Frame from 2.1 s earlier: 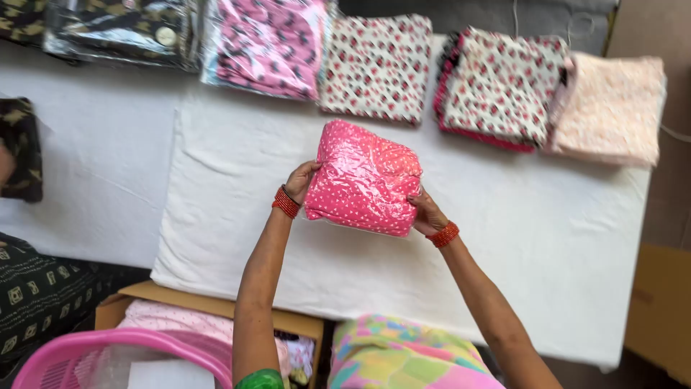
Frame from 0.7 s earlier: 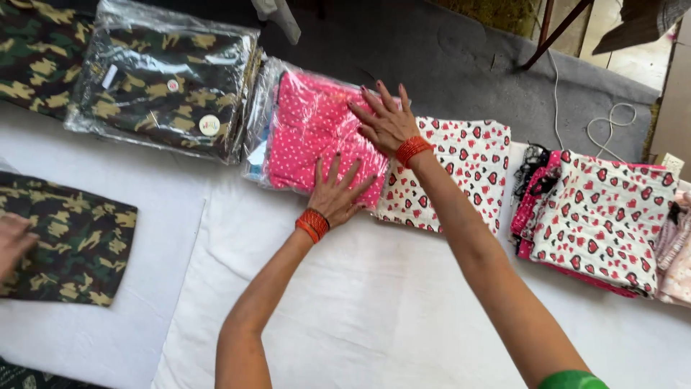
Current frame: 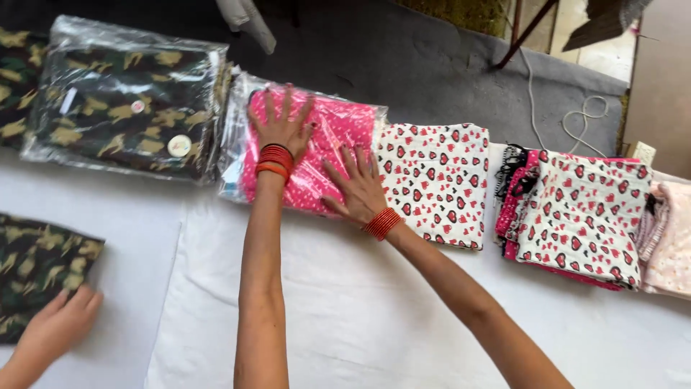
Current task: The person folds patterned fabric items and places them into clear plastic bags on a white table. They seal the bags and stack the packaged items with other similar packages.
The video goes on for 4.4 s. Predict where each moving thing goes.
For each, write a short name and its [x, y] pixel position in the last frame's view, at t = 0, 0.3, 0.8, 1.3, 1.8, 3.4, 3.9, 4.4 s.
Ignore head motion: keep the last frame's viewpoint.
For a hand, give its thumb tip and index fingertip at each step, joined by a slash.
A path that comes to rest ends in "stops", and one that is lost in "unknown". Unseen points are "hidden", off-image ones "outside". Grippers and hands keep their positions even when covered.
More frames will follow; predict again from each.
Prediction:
pink dotted fabric in clear bag: [311, 151] [299, 159] stops
folded white heart-print fabric: [432, 184] [432, 184] [432, 184] [478, 183] [535, 353] [514, 388] [512, 379] [512, 375]
left hand: [315, 125]/[314, 100] [309, 118]/[305, 89] [414, 248]/[407, 231] [411, 285]/[410, 275] [420, 315]/[428, 305] unknown
right hand: [322, 196]/[325, 157] [326, 188]/[326, 151] [458, 207]/[491, 192] [473, 212]/[483, 204] [545, 379]/[540, 360] outside/[552, 380] [548, 386]/[558, 376] [546, 382]/[553, 371]

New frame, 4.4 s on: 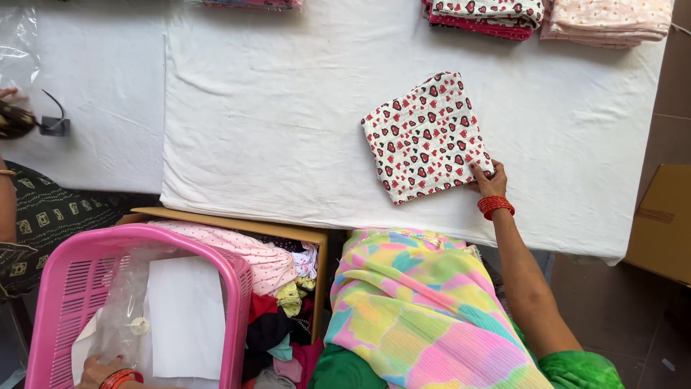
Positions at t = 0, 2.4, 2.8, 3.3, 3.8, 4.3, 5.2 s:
folded white heart-print fabric: [426, 138] [421, 137] [440, 143] [482, 146] stops
clear plastic bag: hidden [101, 233] [342, 149] [350, 114] [351, 125] [382, 99] [354, 117]
right hand: [472, 163]/[485, 160] [459, 167]/[482, 161] [488, 159]/[510, 153] [456, 139]/[430, 135] [402, 125]/[395, 128] [427, 118]/[431, 98] [397, 150]/[413, 117]

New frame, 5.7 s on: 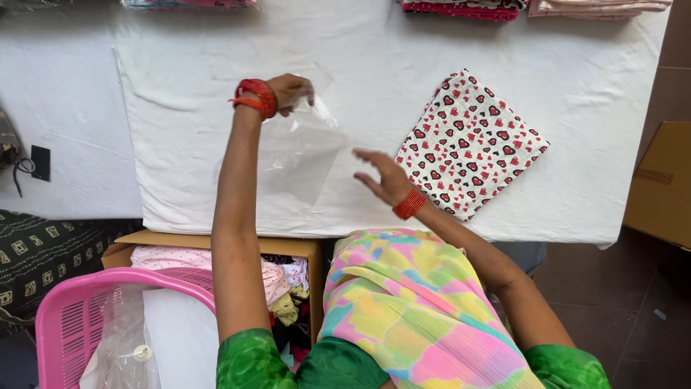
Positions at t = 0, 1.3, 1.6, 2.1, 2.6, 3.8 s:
clear plastic bag: [302, 140] [312, 97] [316, 124] [304, 127] [308, 124] [301, 123]
left hand: [308, 88]/[308, 104] [342, 155]/[330, 133] [348, 172]/[337, 169] [377, 154]/[353, 127] [372, 151]/[355, 132] [351, 94]/[358, 95]
right hand: [355, 180]/[357, 155] [378, 122]/[386, 95] [387, 101]/[381, 107] [375, 114]/[370, 115] [383, 108]/[377, 116] [376, 186]/[373, 182]

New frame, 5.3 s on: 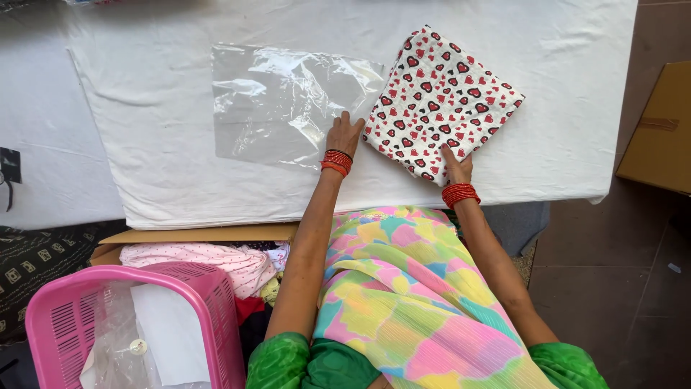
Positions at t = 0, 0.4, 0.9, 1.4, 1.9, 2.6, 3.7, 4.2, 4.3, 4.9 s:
folded white heart-print fabric: [441, 106] [440, 110] [444, 115] [441, 120] [445, 105] [461, 116] [345, 155] [350, 129] [351, 126] [375, 128]
clear plastic bag: [296, 108] [294, 103] [303, 127] [330, 164] [346, 122] [334, 74] [315, 97] [310, 90] [310, 91] [310, 71]
left hand: [345, 132]/[355, 118] [347, 130]/[352, 123] [374, 135]/[372, 132] [380, 107]/[390, 118] [428, 150]/[416, 144] [389, 123]/[397, 120] [357, 144]/[353, 131] [358, 152]/[352, 135] [358, 151]/[353, 134] [331, 103]/[334, 99]
right hand: [443, 150]/[464, 148] [446, 154]/[451, 144] [459, 150]/[453, 149] [455, 158]/[453, 155] [431, 127]/[451, 115] [452, 149]/[465, 116] [393, 173]/[372, 150] [391, 156]/[376, 132] [392, 152]/[380, 131] [414, 156]/[406, 132]

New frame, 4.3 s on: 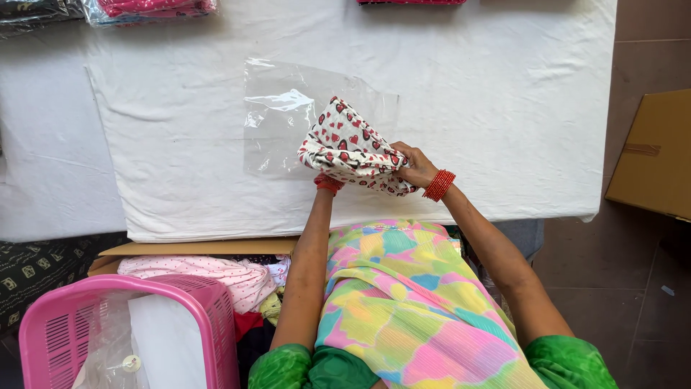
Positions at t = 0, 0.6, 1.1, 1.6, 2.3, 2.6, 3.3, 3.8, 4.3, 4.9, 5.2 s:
folded white heart-print fabric: [352, 150] [375, 151] [372, 177] [388, 154] [349, 145] [357, 136] [352, 140] [341, 144] [334, 141] [303, 128] [299, 126]
clear plastic bag: [311, 113] [312, 96] [305, 89] [304, 99] [288, 101] [341, 86] [324, 112] [321, 123] [319, 123] [321, 130] [317, 131]
left hand: [356, 172]/[351, 155] [332, 127]/[334, 123] [341, 142]/[360, 123] [335, 158]/[358, 126] [387, 175]/[414, 150] [384, 162]/[396, 137] [404, 186]/[412, 175] [390, 170]/[390, 157] [367, 164]/[368, 154] [382, 168]/[383, 163] [394, 180]/[383, 154]
right hand: [390, 174]/[378, 154] [411, 178]/[403, 155] [430, 178]/[401, 167] [418, 180]/[410, 148] [396, 177]/[388, 166] [383, 185]/[382, 156] [379, 185]/[382, 174] [373, 176]/[374, 163] [382, 195]/[382, 159] [348, 164]/[333, 143] [342, 168]/[338, 134]

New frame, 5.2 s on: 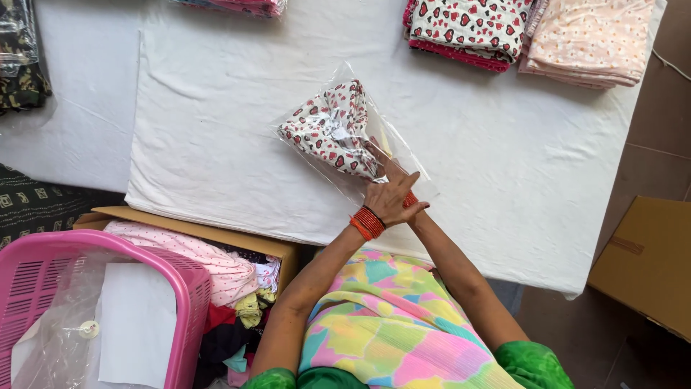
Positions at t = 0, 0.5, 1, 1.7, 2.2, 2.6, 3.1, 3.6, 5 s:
folded white heart-print fabric: [331, 130] [338, 136] [346, 136] [342, 142] [346, 150] [344, 145] [355, 134] [355, 134] [378, 136]
clear plastic bag: [350, 138] [350, 149] [349, 141] [355, 149] [355, 155] [352, 149] [365, 144] [365, 144] [378, 138]
left hand: [418, 199]/[413, 172] [332, 146]/[332, 135] [348, 155]/[336, 127] [375, 202]/[366, 174] [369, 171]/[355, 144] [364, 190]/[357, 166] [363, 200]/[358, 166] [369, 235]/[382, 208] [328, 200]/[331, 198]
right hand: [369, 177]/[374, 144] [365, 200]/[355, 181] [394, 174]/[397, 156] [352, 141]/[360, 115] [343, 127]/[349, 101] [340, 111]/[338, 87] [372, 176]/[365, 147] [427, 195]/[426, 172] [425, 208]/[420, 203]

